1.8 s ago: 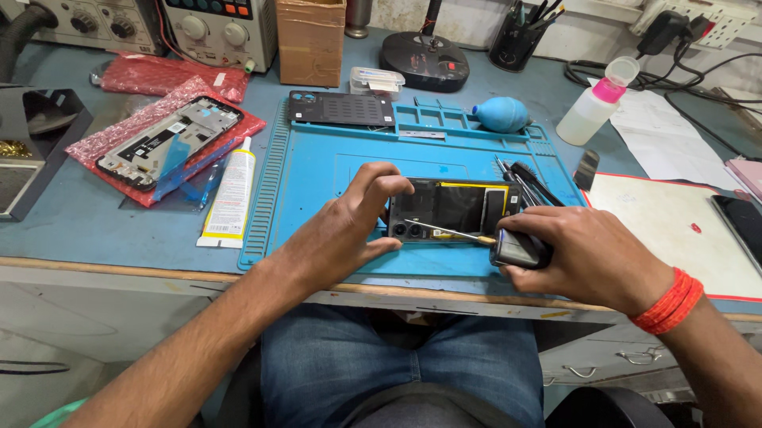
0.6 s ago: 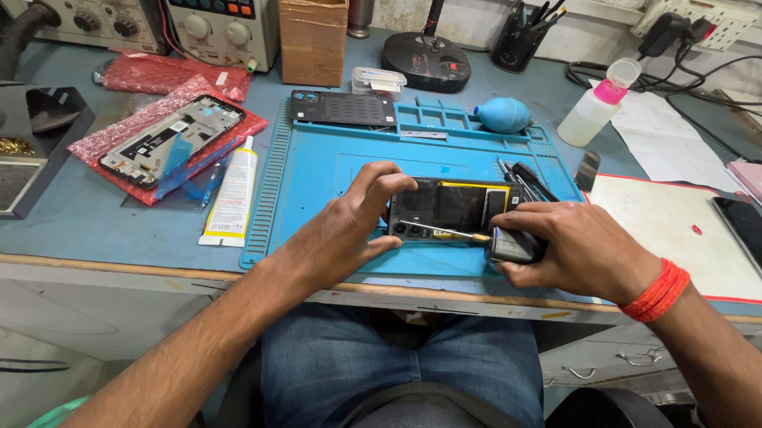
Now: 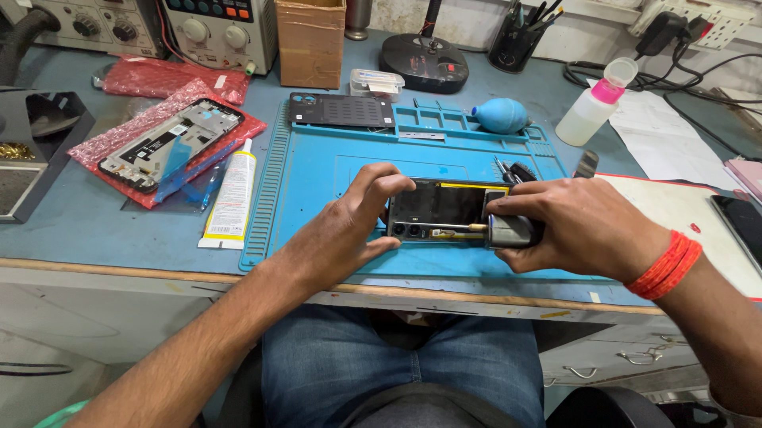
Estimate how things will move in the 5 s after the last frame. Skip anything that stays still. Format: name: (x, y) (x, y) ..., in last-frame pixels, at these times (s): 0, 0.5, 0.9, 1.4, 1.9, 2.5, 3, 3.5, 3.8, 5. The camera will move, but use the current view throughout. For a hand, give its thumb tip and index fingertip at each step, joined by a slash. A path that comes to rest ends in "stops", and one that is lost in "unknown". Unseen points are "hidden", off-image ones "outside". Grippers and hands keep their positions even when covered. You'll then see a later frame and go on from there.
opened smartphone with yellow-edged battery: (454, 210) (454, 210) (454, 210) (453, 210) (452, 210) (452, 210) (451, 210) (451, 210) (451, 210) (431, 209)
dark electric screwdriver: (512, 231) (511, 224) (514, 208) (514, 200) (509, 200) (509, 193) (507, 194) (499, 202) (507, 196) (549, 267)
left hand: (397, 248)/(406, 182) (396, 248)/(408, 181) (396, 246)/(409, 181) (396, 248)/(409, 182) (397, 247)/(408, 180) (394, 247)/(407, 181) (394, 247)/(406, 182) (396, 247)/(406, 182) (395, 247)/(406, 181) (413, 256)/(390, 189)
right hand: (504, 262)/(490, 207) (506, 257)/(486, 199) (515, 241)/(485, 185) (516, 234)/(484, 178) (519, 240)/(475, 182) (524, 230)/(478, 174) (518, 232)/(477, 173) (507, 234)/(467, 184) (517, 233)/(473, 175) (536, 290)/(527, 248)

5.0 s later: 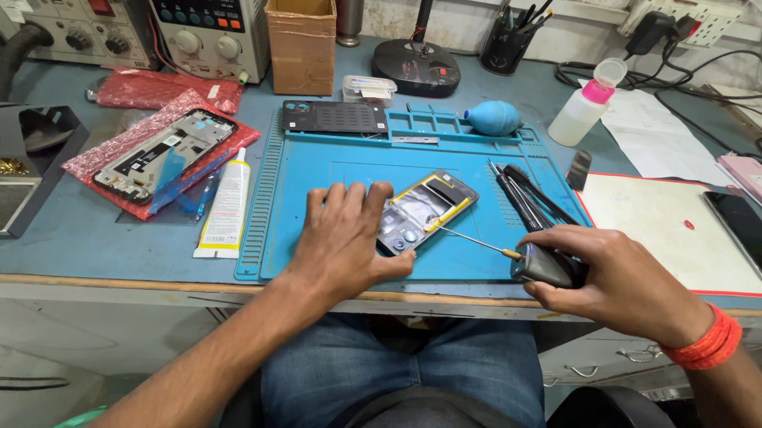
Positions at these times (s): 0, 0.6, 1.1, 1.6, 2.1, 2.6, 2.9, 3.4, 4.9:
dark electric screwdriver: (545, 266) (526, 290) (515, 306) (549, 315) (540, 330) (531, 328) (548, 330) (546, 326) (577, 285)
left hand: (410, 258)/(385, 193) (433, 281)/(424, 200) (396, 257)/(390, 255) (364, 215)/(366, 211) (383, 255)/(379, 248) (383, 256)/(382, 249) (384, 253)/(383, 246) (383, 252)/(383, 246) (460, 256)/(440, 190)
right hand: (533, 290)/(523, 248) (508, 311)/(498, 262) (501, 330)/(494, 285) (533, 340)/(533, 295) (526, 349)/(533, 322) (516, 347)/(529, 322) (529, 349)/(538, 320) (532, 346)/(540, 319) (549, 290)/(569, 276)

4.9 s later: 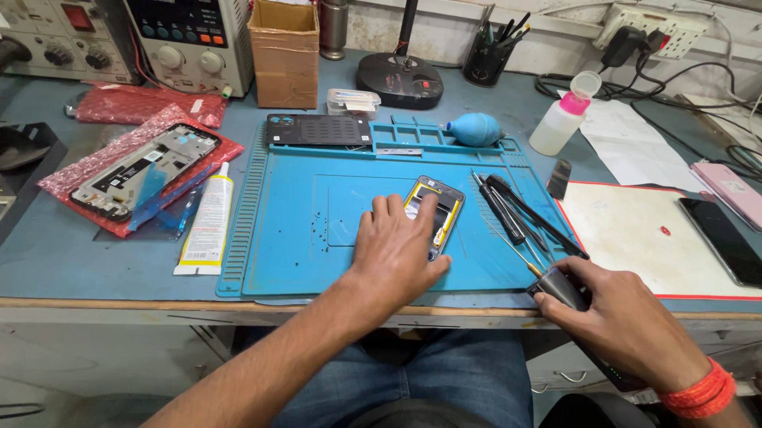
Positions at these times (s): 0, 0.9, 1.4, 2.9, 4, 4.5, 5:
opened smartphone with yellow-edged battery: (426, 219) (428, 235) (428, 235) (423, 244) (414, 244) stops
dark electric screwdriver: (562, 291) (539, 284) (523, 269) (516, 272) (497, 302) (507, 311) (588, 275)
left hand: (447, 265)/(426, 200) (416, 283)/(416, 213) (418, 281)/(417, 213) (401, 277)/(417, 205) (375, 274)/(377, 266) (377, 279)/(368, 269) (324, 231)/(313, 212)
right hand: (535, 297)/(554, 283) (514, 289)/(540, 288) (501, 274)/(526, 263) (491, 286)/(498, 261) (493, 325)/(472, 284) (505, 338)/(484, 296) (571, 300)/(562, 253)

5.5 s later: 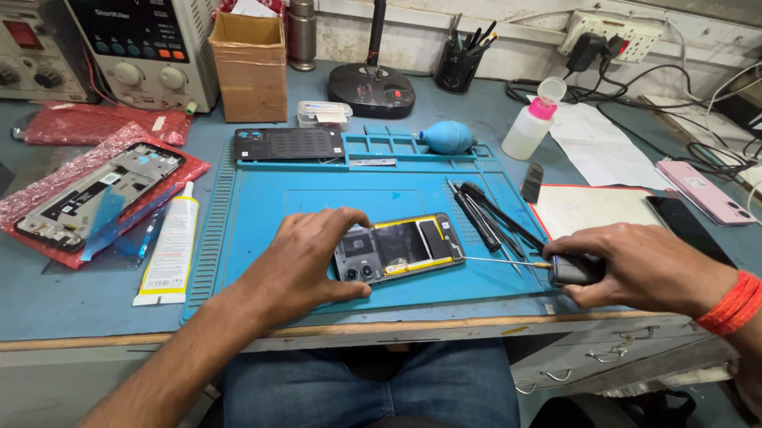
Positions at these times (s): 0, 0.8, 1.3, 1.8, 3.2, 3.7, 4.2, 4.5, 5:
dark electric screwdriver: (576, 270) (578, 263) (581, 260) (579, 258) (531, 304) (506, 272) (489, 267) (488, 268) (482, 278)
left hand: (364, 295)/(364, 221) (363, 285)/(361, 214) (363, 285)/(361, 214) (362, 285)/(362, 215) (378, 306)/(364, 225) (377, 301)/(362, 223) (374, 298)/(363, 223) (376, 297)/(370, 218) (350, 257)/(350, 251)
right hand: (567, 299)/(546, 251) (584, 294)/(551, 242) (589, 292)/(555, 238) (586, 285)/(556, 238) (503, 311)/(524, 298) (481, 279)/(507, 271) (469, 284)/(480, 248) (467, 286)/(474, 250) (478, 304)/(456, 256)

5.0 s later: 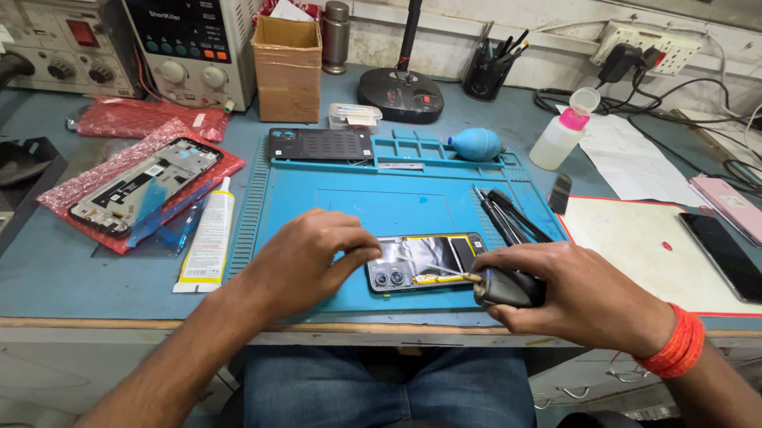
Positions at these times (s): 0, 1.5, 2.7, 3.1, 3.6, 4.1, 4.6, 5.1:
dark electric screwdriver: (505, 288) (537, 272) (540, 271) (534, 270) (486, 266) (486, 288) (493, 305) (508, 319)
left hand: (373, 259)/(373, 253) (383, 295)/(381, 235) (383, 295)/(380, 232) stops
right hand: (499, 314)/(478, 264) (526, 292)/(528, 259) (523, 289)/(524, 253) (511, 293)/(508, 247) (470, 292)/(461, 244) (470, 318)/(460, 261) (480, 335)/(470, 278) (501, 348)/(487, 295)

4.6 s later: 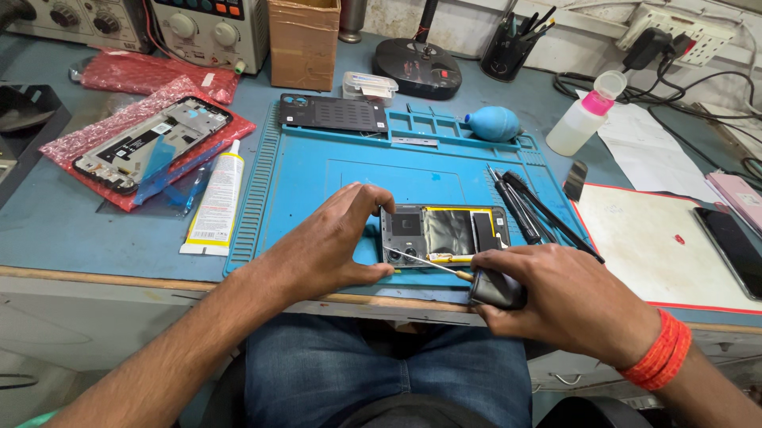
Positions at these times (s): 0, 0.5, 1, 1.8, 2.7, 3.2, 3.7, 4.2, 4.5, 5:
opened smartphone with yellow-edged battery: (444, 237) (445, 235) (444, 235) (443, 234) (411, 238) (419, 237) (433, 255) (431, 252) stops
dark electric screwdriver: (497, 289) (511, 304) (497, 333) (480, 351) (498, 256) (527, 254) (523, 250) (562, 275) (566, 291) (552, 291)
left hand: (387, 272)/(386, 205) (389, 271)/(387, 205) (387, 274)/(385, 209) (389, 274)/(385, 214) (353, 266)/(351, 212) (368, 276)/(367, 207) (385, 284)/(385, 221) (382, 283)/(376, 217) (379, 284)/(371, 218) (380, 284)/(371, 220)
right hand: (481, 317)/(476, 261) (502, 331)/(491, 279) (477, 352)/(481, 314) (462, 364)/(468, 326) (479, 272)/(482, 233) (503, 270)/(509, 238) (506, 267)/(512, 241) (541, 291)/(548, 261) (550, 305)/(558, 281) (530, 299)/(557, 297)

